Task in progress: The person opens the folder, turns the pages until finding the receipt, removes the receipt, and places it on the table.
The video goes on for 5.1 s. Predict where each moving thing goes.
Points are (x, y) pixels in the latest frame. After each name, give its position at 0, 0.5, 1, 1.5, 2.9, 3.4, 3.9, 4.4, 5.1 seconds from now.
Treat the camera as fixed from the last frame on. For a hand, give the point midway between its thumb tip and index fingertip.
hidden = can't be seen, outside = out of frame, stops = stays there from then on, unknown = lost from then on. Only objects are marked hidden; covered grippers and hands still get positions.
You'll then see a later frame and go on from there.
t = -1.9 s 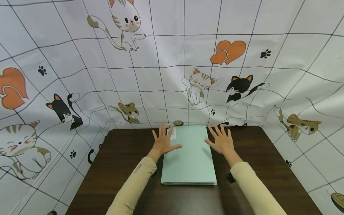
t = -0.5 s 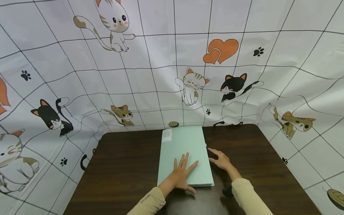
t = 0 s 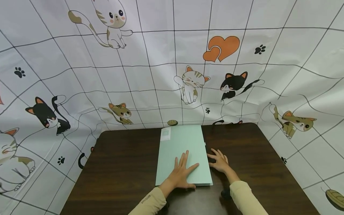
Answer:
mint green folder: (183, 153) (183, 153) (183, 152) (180, 150) (164, 147) (156, 152) (149, 153) stops
left hand: (195, 175) (198, 172) (203, 169) (202, 164) (167, 149) (149, 145) (126, 144) (113, 147) (116, 153)

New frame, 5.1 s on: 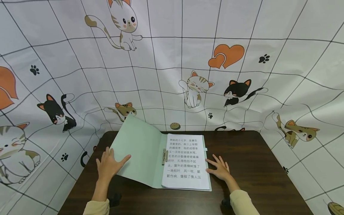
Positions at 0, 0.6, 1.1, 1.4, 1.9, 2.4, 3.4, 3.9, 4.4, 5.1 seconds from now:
left hand: (119, 152) (133, 162) (148, 164) (149, 168) stops

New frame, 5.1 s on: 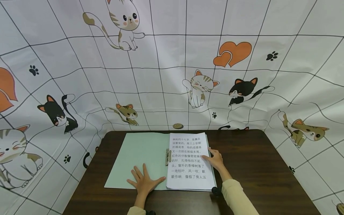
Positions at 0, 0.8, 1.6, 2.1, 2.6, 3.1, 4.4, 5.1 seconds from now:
white page with printed Chinese text: (189, 160) (189, 160) (189, 160) (189, 159) (190, 159) (188, 158) (184, 155) (181, 150)
right hand: (204, 151) (203, 149) (201, 147) (200, 147) (201, 146) (196, 145) (185, 143) (180, 139)

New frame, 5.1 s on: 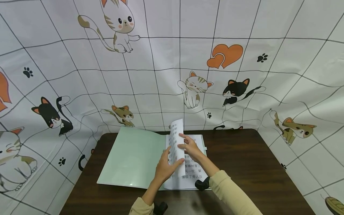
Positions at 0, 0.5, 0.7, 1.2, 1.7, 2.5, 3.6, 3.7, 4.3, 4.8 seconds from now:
white page with printed Chinese text: (177, 150) (176, 148) (176, 148) (175, 148) (173, 148) (168, 156) (157, 155) (156, 155) (153, 158) (153, 159)
left hand: (174, 152) (177, 153) (177, 153) (175, 153) (172, 152) (160, 151) (141, 155) (140, 156) (135, 162) (134, 167)
right hand: (176, 139) (174, 138) (174, 138) (174, 138) (173, 138) (176, 139) (188, 142) (189, 142) (197, 144) (202, 145)

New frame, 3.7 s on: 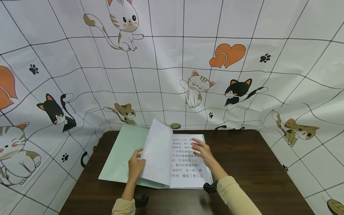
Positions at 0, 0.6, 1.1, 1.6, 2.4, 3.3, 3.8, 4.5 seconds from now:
white page with printed Chinese text: (157, 153) (154, 157) stops
left hand: (142, 154) (137, 160) (136, 165) (142, 166) (145, 171) stops
right hand: (191, 141) (198, 143) (203, 144) (202, 145) (203, 145) (201, 148) stops

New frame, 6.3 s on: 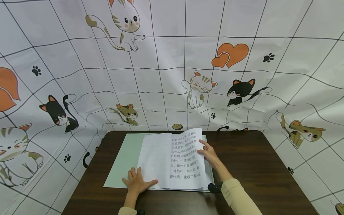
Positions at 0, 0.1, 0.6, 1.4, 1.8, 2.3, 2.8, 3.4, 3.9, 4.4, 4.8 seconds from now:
white page with printed Chinese text: (188, 159) (187, 159) (187, 159) (188, 158) (187, 157) (185, 156) (184, 154) (184, 149) (184, 148) (183, 148) (179, 154)
left hand: (147, 174) (147, 175) (147, 175) (146, 175) (147, 173) (149, 169) (172, 157) (189, 155) (188, 154) (182, 153) (176, 151)
right hand: (196, 145) (196, 144) (196, 146) (195, 150) (194, 149) (191, 147) (188, 146) (184, 147) (183, 147) (185, 143) (183, 143)

